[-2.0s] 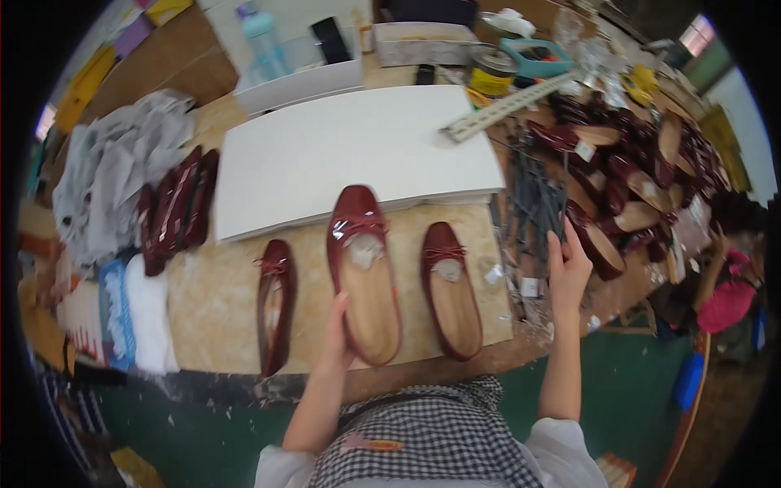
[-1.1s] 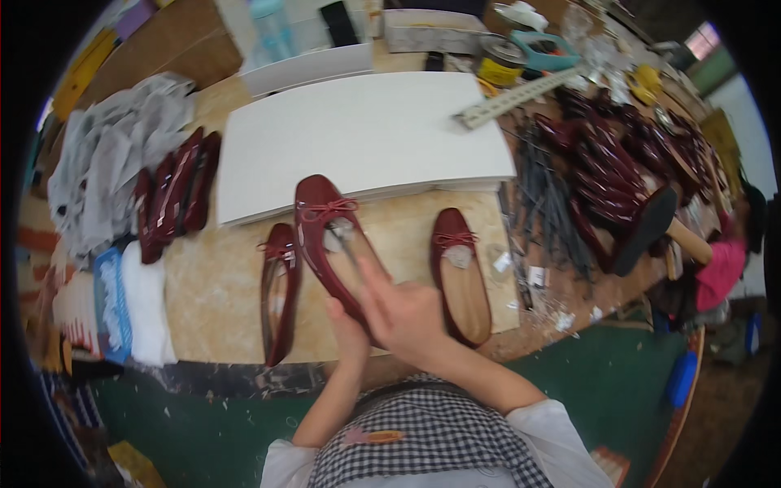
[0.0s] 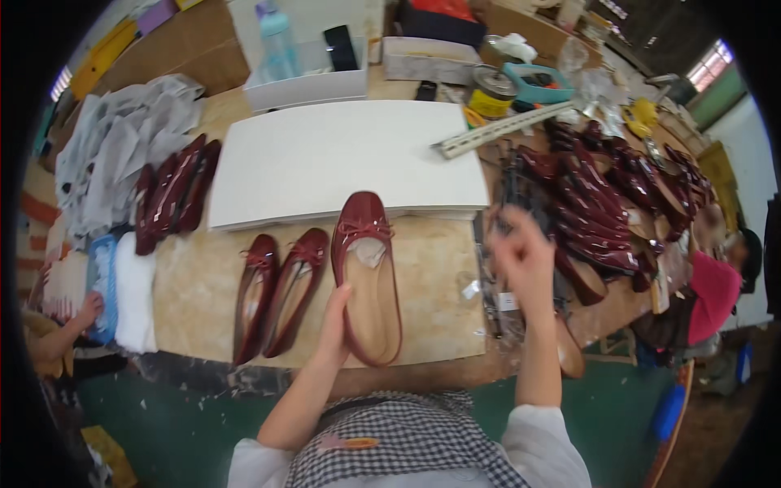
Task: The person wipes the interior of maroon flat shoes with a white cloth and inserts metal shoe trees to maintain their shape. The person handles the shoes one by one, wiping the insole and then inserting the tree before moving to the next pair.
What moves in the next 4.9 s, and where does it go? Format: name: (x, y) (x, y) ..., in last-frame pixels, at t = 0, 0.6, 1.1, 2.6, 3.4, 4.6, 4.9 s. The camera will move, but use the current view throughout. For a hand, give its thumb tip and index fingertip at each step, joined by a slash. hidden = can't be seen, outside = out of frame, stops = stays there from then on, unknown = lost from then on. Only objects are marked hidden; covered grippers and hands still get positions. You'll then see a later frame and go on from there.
maroon flat shoe: (366, 278) (340, 272) (362, 306) hidden hidden hidden hidden
maroon flat shoe with label: (569, 348) (569, 348) (569, 348) (569, 348) (569, 348) (486, 296) (401, 291)
black shoe tree rod: (504, 207) (360, 276) (377, 312) hidden hidden hidden hidden
left hand: (345, 282)/(369, 278) (315, 288)/(330, 263) (351, 316)/(339, 292) (164, 175)/(160, 159) (355, 327)/(422, 306) (465, 322)/(462, 301) (360, 305)/(377, 311)
right hand: (498, 239)/(499, 219) (376, 317)/(373, 289) (397, 321)/(393, 299) (419, 322)/(411, 307) (393, 354)/(360, 321) (580, 285)/(577, 270) (648, 171)/(659, 156)

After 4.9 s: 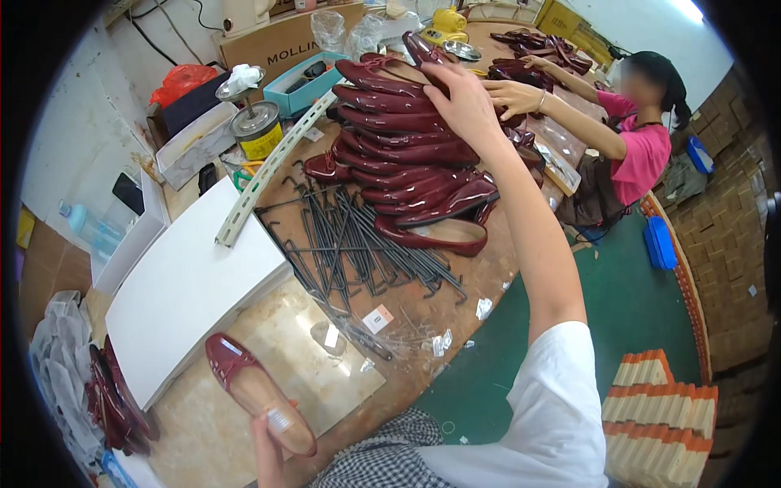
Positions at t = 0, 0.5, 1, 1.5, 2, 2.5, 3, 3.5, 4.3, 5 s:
maroon flat shoe with label: (259, 393) (254, 397) (227, 418) stops
maroon flat shoe: (427, 56) (420, 61) (262, 389) (262, 389) (262, 388) (255, 395) stops
maroon flat shoe with label: (432, 235) (432, 235) (432, 235) (395, 250) (300, 370) (297, 369) (291, 370) (282, 377) stops
white tissue paper sheet: hidden hidden hidden hidden hidden hidden (175, 325) (175, 325) (203, 380) (300, 360)
left hand: (257, 411)/(282, 400) (251, 411)/(269, 406) (218, 430)/(230, 422) (237, 422)/(210, 405) (308, 438)/(296, 422) (325, 440)/(308, 412) (338, 431)/(332, 418) (194, 309)/(172, 278) (266, 428)/(262, 427) (334, 402)/(325, 388)
right hand: (425, 89)/(429, 62) (414, 101)/(435, 72) (358, 304)/(351, 280) (426, 242)/(421, 251) (318, 420)/(320, 412) (325, 366)/(324, 360) (304, 371)/(288, 357) (317, 390)/(314, 377) (268, 374)/(264, 335) (324, 373)/(307, 347)

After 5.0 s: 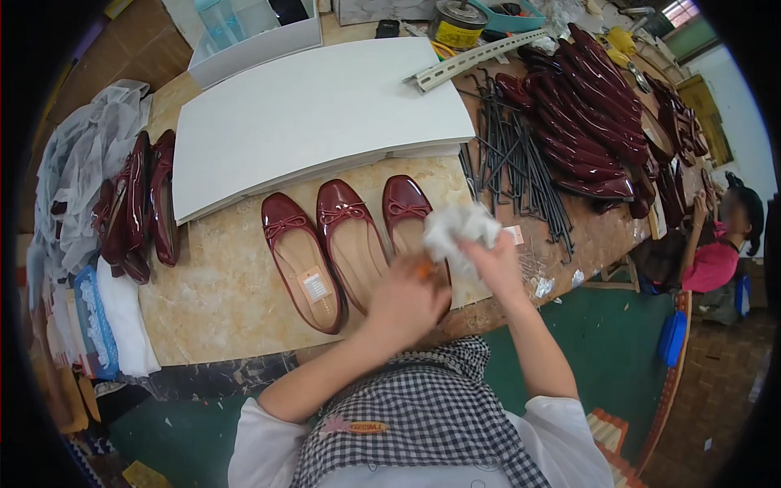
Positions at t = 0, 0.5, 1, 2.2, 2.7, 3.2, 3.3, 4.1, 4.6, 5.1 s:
maroon flat shoe with label: (303, 262) (303, 262) (303, 262) (303, 262) (303, 262) (303, 262) (303, 262) (297, 252) (320, 260) (311, 233)
white tissue paper sheet: (460, 231) (407, 224) stops
white tissue paper sheet: (320, 120) (320, 120) (305, 112) (352, 236) (352, 225) stops
white tissue paper sheet: hidden hidden hidden (298, 123) (297, 115) (376, 334) (319, 287) (304, 254) (319, 263) (307, 217)
left hand: (446, 292)/(436, 275) (458, 317)/(436, 278) (302, 125)/(286, 98) (408, 314)/(395, 313) (295, 110)/(275, 93) (353, 300)/(354, 287) (301, 261)/(297, 242) (364, 307)/(350, 288) (281, 287)/(328, 261) (266, 262)/(332, 244)
right hand: (451, 258)/(448, 226) (414, 223)/(420, 188) (446, 262)/(444, 229) (351, 258)/(348, 222) (384, 257)/(379, 226) (369, 288)/(355, 280) (358, 266)/(355, 212) (299, 226)/(287, 198) (442, 186)/(443, 154) (471, 202)/(475, 177)

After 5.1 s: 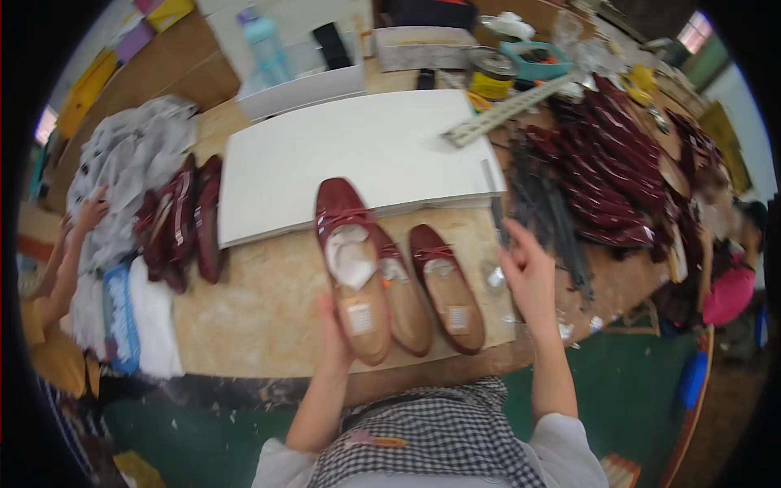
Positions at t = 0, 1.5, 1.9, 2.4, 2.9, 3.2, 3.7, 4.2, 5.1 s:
maroon flat shoe with label: (353, 271) (277, 306) stops
maroon flat shoe: (403, 295) (363, 291) (349, 262) (344, 277) (347, 279) (314, 305) stops
maroon flat shoe with label: (445, 289) (445, 289) (445, 289) (445, 289) (445, 289) (445, 289) (411, 295) (357, 267) (381, 294)
black shoe tree rod: (495, 205) (273, 311) stops
black shoe tree rod: hidden (570, 222) (380, 272) (360, 264) (351, 273) hidden hidden hidden hidden
black shoe tree rod: hidden hidden hidden hidden hidden hidden (553, 263) (413, 271) hidden
white tissue paper sheet: (438, 268) (438, 268) (438, 268) (438, 268) (438, 268) (438, 268) (413, 259) (351, 236) hidden
white tissue paper sheet: (392, 270) (353, 260) (346, 235) (343, 238) (347, 242) hidden hidden hidden hidden
white tissue paper sheet: (350, 256) (279, 296) stops
left hand: (309, 293)/(371, 282) (333, 310)/(364, 292) (326, 287)/(341, 262) (327, 312)/(330, 276) (321, 309)/(339, 289) (372, 315)/(347, 275) (385, 294)/(430, 296) (319, 286)/(351, 266) (380, 324)/(359, 300)
right hand: (500, 253)/(505, 229) (565, 224)/(567, 217) (407, 311)/(401, 281) (368, 284)/(368, 260) (358, 301)/(358, 280) (555, 224)/(559, 223) (558, 273)/(551, 254) (438, 315)/(433, 282) (421, 316)/(414, 282)

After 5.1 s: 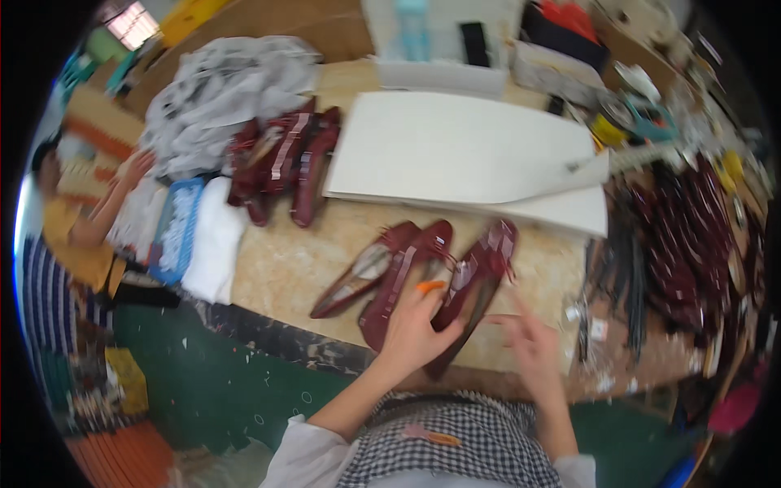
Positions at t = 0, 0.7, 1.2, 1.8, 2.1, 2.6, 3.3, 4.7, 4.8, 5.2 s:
maroon flat shoe: hidden hidden (699, 233) (483, 242) (421, 288) (432, 292) stops
maroon flat shoe: hidden hidden (699, 217) (488, 219) (468, 274) (481, 279) stops
maroon flat shoe: hidden hidden (718, 221) (568, 234) (515, 273) (524, 295) (528, 301) stops
white tissue paper sheet: hidden hidden hidden hidden (515, 165) (492, 161) (487, 321) (523, 283) stops
white tissue paper sheet: hidden hidden hidden hidden hidden hidden (505, 168) (494, 164) (506, 165) (471, 144)
left hand: (461, 321)/(447, 293) (262, 129)/(241, 116) unknown
right hand: (507, 325)/(510, 291) (590, 313)/(591, 294) (697, 245)/(709, 230) (534, 311)/(542, 303) (477, 307)/(486, 319) (499, 343)/(507, 334) (511, 353)/(533, 306) (542, 330)/(553, 302) (548, 323)/(563, 291) (534, 310)/(546, 276)

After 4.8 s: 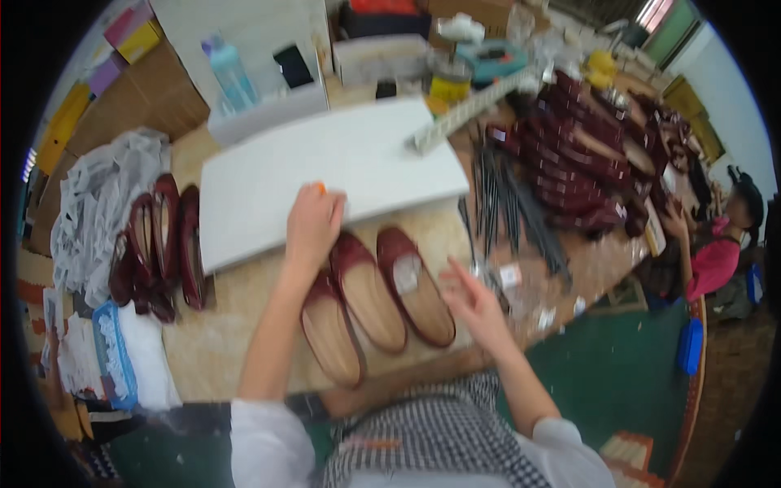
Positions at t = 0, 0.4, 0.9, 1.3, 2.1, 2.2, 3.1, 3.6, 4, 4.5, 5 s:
maroon flat shoe: (332, 329) (332, 329) (332, 329) (332, 329) (332, 329) (332, 329) (332, 329) (313, 316) (325, 325) (299, 338) (307, 290)
maroon flat shoe: (369, 293) (369, 293) (369, 293) (369, 293) (340, 273) (352, 290) stops
black shoe tree rod: hidden hidden hidden hidden hidden hidden hidden hidden hidden (501, 212) (324, 296)
white tissue paper sheet: (332, 174) (295, 172) (408, 334) (389, 266) (355, 269) (346, 267) stops
white tissue paper sheet: hidden hidden (316, 177) (316, 177) (316, 177) (316, 177) (329, 337) (311, 322) (311, 308) (289, 313) (303, 264)
left hand: (331, 202)/(327, 191) (306, 190)/(301, 179) (388, 329)/(388, 318) (384, 330)/(378, 321) (399, 313)/(382, 304) (349, 217)/(334, 198) (319, 334)/(308, 311) (389, 376)/(378, 372) (346, 366)/(333, 355) (288, 352)/(300, 330) (290, 315)/(301, 291)
right hand: (444, 297)/(446, 261) (421, 293)/(420, 256) (393, 316)/(380, 293) (390, 295)/(382, 265) (364, 268)/(362, 240) (385, 278)/(379, 253) (340, 347)/(319, 322) (318, 320)/(314, 309) (361, 274)/(353, 249) (494, 222)/(500, 219) (361, 335)/(344, 311)

